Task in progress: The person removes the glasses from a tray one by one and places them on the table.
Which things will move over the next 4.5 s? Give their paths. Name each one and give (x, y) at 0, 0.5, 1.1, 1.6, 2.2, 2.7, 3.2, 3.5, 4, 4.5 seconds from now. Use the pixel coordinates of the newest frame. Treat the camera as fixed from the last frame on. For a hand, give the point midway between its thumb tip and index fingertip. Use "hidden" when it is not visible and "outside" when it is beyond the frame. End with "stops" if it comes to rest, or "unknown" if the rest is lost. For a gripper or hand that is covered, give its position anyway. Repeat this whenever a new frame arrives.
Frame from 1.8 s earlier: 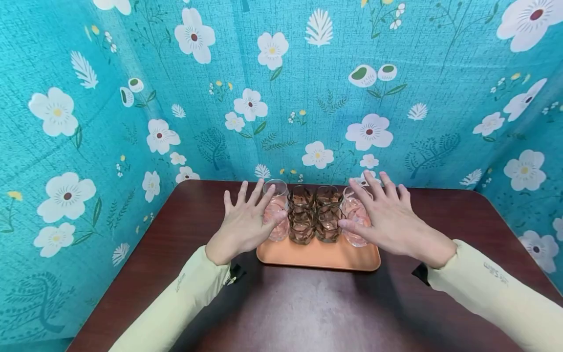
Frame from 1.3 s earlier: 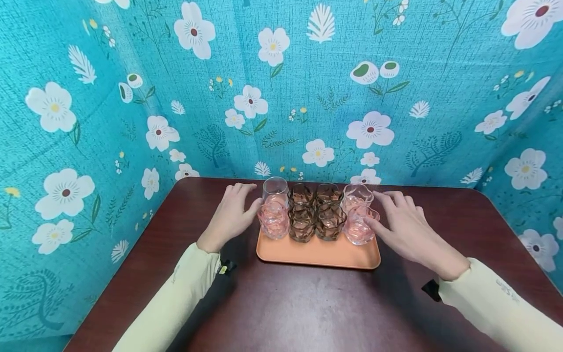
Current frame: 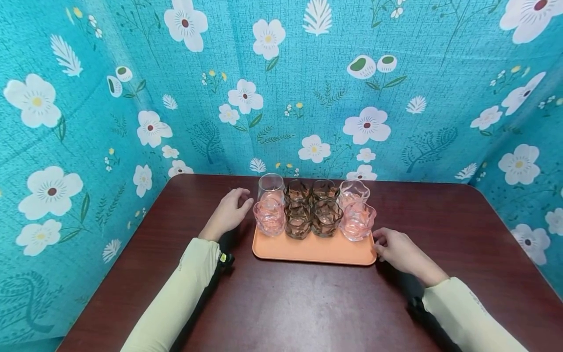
clear faceted glass: (271, 189) (271, 189) (271, 188) (271, 188) (270, 185) (252, 178) (247, 181) (249, 180) stops
left hand: (256, 196) (261, 190) (273, 184) (277, 183) (275, 180) (254, 171) (250, 173) (251, 172) (253, 170) (249, 175)

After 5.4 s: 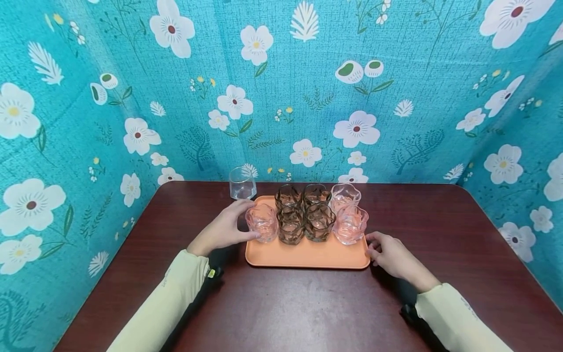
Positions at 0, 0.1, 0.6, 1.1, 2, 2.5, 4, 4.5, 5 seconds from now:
pink wavy glass: (262, 223) (263, 223) (262, 223) (262, 223) (254, 219) (233, 216) (216, 198) (217, 192) (217, 190)
left hand: (262, 220) (264, 220) (267, 217) (267, 217) (259, 213) (239, 212) (218, 193) (218, 186) (219, 184)

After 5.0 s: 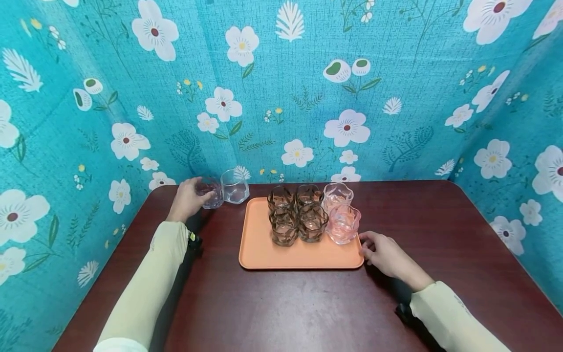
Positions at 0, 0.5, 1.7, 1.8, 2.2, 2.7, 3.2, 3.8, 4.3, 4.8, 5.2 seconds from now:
smoky brown faceted glass: (281, 198) (281, 198) (281, 198) (281, 198) (280, 198) (281, 197) (273, 200) (265, 206) (258, 209) (237, 207) (227, 210)
left hand: (211, 187) (208, 179) (278, 193) (282, 193) (291, 195) (292, 193) (284, 194) (274, 199) (267, 201) (244, 200) (235, 203)

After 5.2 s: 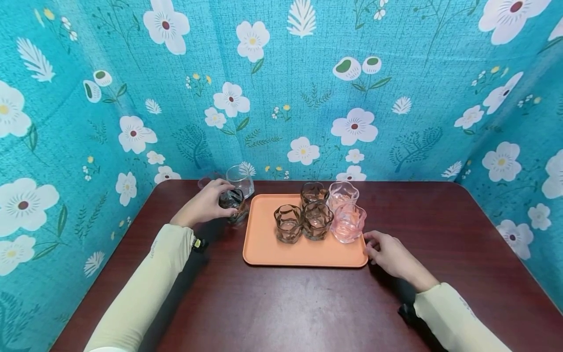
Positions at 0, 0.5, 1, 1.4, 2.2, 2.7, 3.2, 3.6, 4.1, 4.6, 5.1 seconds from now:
smoky brown faceted glass: (288, 224) (288, 224) (288, 224) (288, 224) (288, 224) (288, 224) (288, 224) (288, 224) (281, 225) (259, 221) (226, 227)
left hand: (240, 200) (240, 200) (240, 198) (243, 197) (283, 208) (295, 214) (298, 218) (297, 219) (289, 219) (268, 216) (233, 222)

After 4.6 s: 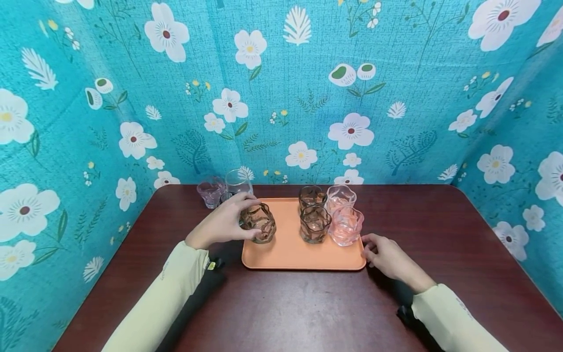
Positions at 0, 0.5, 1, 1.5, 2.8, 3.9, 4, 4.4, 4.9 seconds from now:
smoky brown faceted glass: (258, 224) (225, 230) (205, 230) (206, 218) (211, 210) (205, 208) stops
left hand: (266, 219) (232, 225) (211, 224) (210, 211) (221, 199) (297, 192) (301, 192) (318, 192) (324, 193)

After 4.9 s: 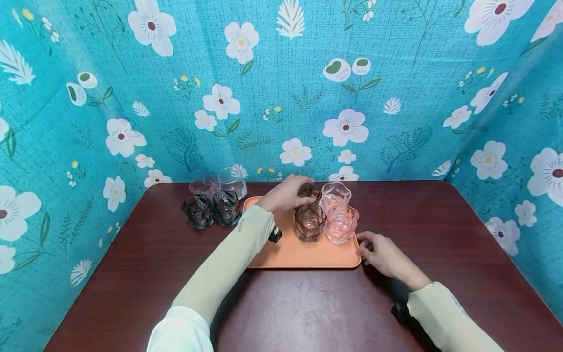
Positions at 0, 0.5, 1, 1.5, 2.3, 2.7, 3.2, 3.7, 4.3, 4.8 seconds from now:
smoky brown faceted glass: (306, 196) (292, 203) (282, 210) (269, 212) (219, 235) (217, 241) (219, 240) (218, 238) (220, 234) (221, 232)
left hand: (319, 191) (304, 192) (294, 198) (278, 202) (228, 227) (224, 232) (227, 229) (221, 232) (223, 228) (226, 226)

